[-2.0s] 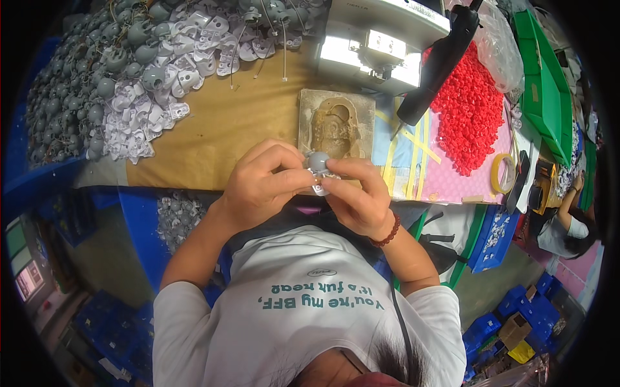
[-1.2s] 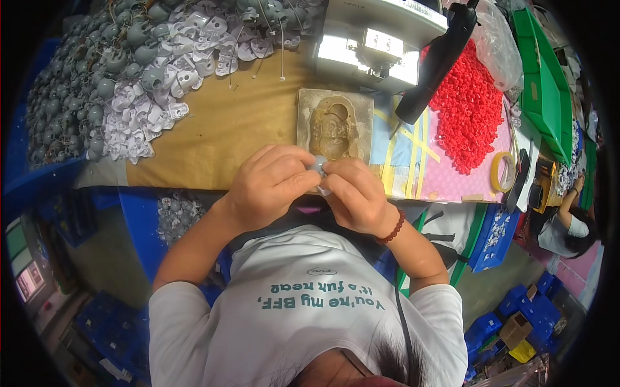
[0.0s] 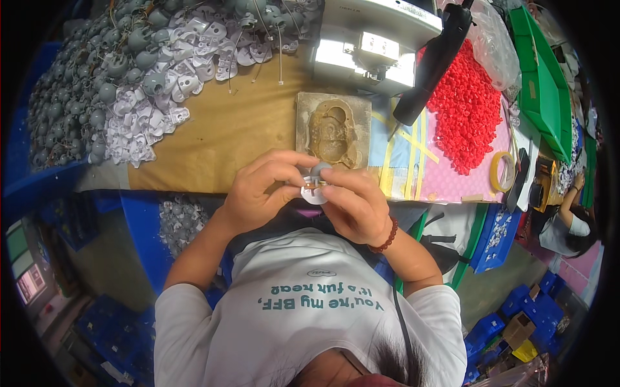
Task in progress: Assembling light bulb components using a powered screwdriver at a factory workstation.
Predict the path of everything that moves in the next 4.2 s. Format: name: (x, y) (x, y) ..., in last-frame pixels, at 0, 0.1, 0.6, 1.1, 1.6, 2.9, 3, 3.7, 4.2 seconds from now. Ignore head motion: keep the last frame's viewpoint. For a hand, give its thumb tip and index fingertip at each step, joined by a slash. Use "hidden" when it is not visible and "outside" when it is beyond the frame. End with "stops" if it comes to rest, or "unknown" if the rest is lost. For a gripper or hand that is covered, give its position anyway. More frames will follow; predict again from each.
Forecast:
grey and white assembled toy with red dot: (315, 186) (313, 187) (308, 190) (314, 176) (316, 166) (312, 176) (313, 176) (317, 185) (317, 184)
left hand: (298, 189)/(298, 184) (298, 191)/(297, 184) (296, 193)/(293, 186) (300, 181)/(299, 174) (308, 168)/(306, 168) (316, 193)/(302, 193) (316, 194)/(302, 193) (307, 191)/(320, 157) (323, 208)/(313, 161)
right hand: (317, 200)/(320, 188) (314, 202)/(322, 187) (309, 203)/(322, 181) (306, 203)/(319, 146) (315, 188)/(323, 141) (320, 191)/(329, 178) (320, 191)/(329, 178) (322, 193)/(332, 181) (325, 188)/(333, 173)

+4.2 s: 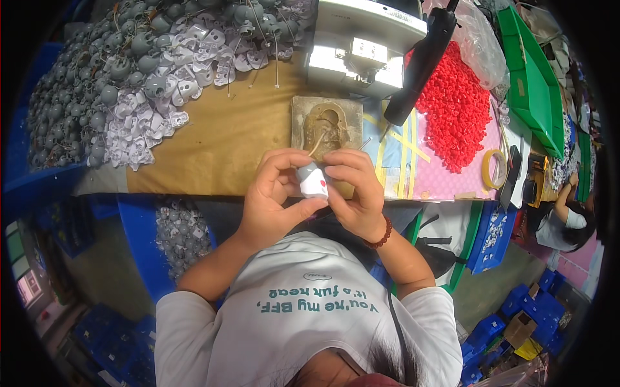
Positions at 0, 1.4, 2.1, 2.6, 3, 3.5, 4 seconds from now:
white plastic shell: hidden (234, 76) (231, 160) (336, 134) (330, 131) (323, 128) (325, 130)
left hand: (318, 205)/(308, 160) (230, 94)/(226, 79) (230, 168)/(231, 152) (329, 144)/(339, 119) (322, 144)/(331, 120) (248, 1)/outside outside
right hand: (320, 187)/(327, 171) (426, 113)/(424, 103) (430, 139)/(431, 130) (362, 150)/(371, 146) (332, 141)/(335, 136) (328, 141)/(328, 134) (331, 145)/(329, 132)

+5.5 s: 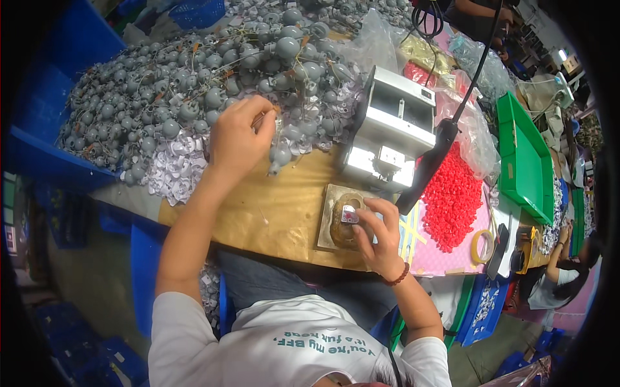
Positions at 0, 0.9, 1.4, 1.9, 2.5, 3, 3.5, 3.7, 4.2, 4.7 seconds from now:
grey ball part with cord and orange tab: (263, 121) (308, 261) (332, 251) (331, 242) (368, 234) (396, 227) (381, 208) (363, 210) (354, 204) (354, 206)
left hand: (273, 117)/(271, 117) (326, 236)/(328, 233) (338, 256)/(342, 238) (334, 248)/(341, 231) (337, 232)/(352, 214) (337, 228)/(351, 214) (338, 231)/(349, 216) (337, 230)/(348, 218) (343, 225)/(349, 211) (342, 219)/(349, 203)
right hand: (357, 228)/(359, 213) (351, 247)/(353, 223) (361, 239)/(356, 222) (359, 234)/(352, 216) (397, 235)/(393, 216) (387, 237)/(392, 219) (378, 220)/(382, 194) (364, 220)/(366, 192) (356, 215)/(359, 189) (412, 178)/(436, 164)

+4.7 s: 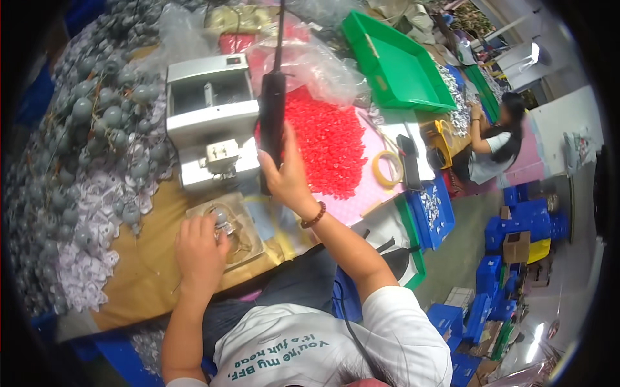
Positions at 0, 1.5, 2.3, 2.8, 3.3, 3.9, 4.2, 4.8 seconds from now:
white plastic shell: (224, 229) hidden (214, 224) (216, 228) (219, 232) (227, 238) (224, 234) (190, 305)
grey ball part with cord and orange tab: (221, 217) (227, 222) (221, 214) (222, 215) (222, 214) (225, 226) (226, 223) (194, 299)
black electric screwdriver: (272, 126) (217, 113) (272, 184) (272, 191) (296, 137) (264, 127) stops
left hand: (219, 235)/(213, 217) (224, 233)/(217, 215) (223, 232)/(216, 219) (225, 233)/(217, 222) (224, 229)/(214, 215) (223, 239)/(218, 226) (223, 236)/(218, 223) (192, 311)/(188, 299)
right hand: (262, 154)/(282, 125) (190, 154)/(205, 121) (212, 218)/(218, 213) (212, 221)/(217, 214) (261, 154)/(281, 119) (219, 217)/(215, 211) (217, 202)/(214, 203) (266, 192)/(260, 183)

